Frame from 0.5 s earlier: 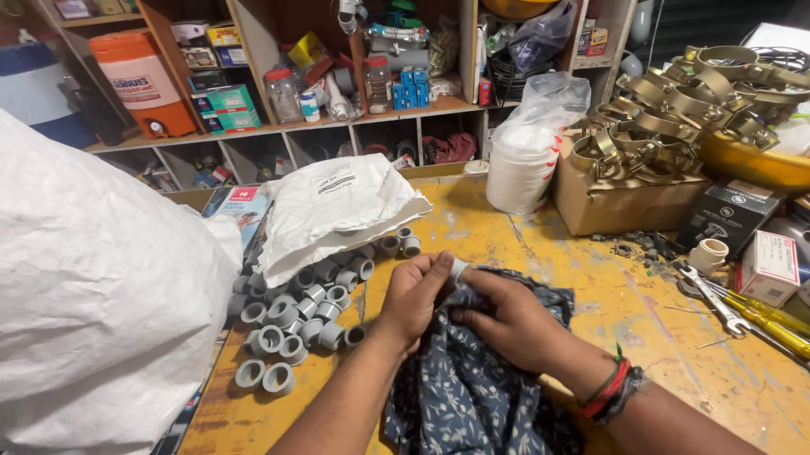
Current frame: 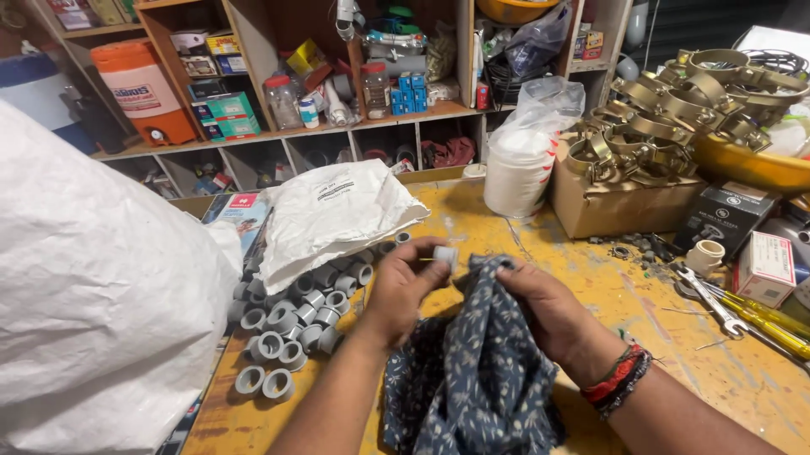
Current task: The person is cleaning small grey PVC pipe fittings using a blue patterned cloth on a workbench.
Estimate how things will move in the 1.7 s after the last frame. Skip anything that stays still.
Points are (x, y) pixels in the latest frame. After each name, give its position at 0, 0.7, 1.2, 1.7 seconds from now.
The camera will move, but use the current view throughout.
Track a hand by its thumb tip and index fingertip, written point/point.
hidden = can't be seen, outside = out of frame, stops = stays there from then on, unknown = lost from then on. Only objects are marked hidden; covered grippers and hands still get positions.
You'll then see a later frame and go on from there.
small grey PVC pipe fitting: (444, 258) (341, 223) hidden hidden
small white printed plastic bag: (342, 212) (360, 194) (340, 201) (346, 198)
left hand: (442, 262)/(444, 244) (341, 216)/(326, 200) (354, 240)/(346, 234) (367, 239)/(365, 229)

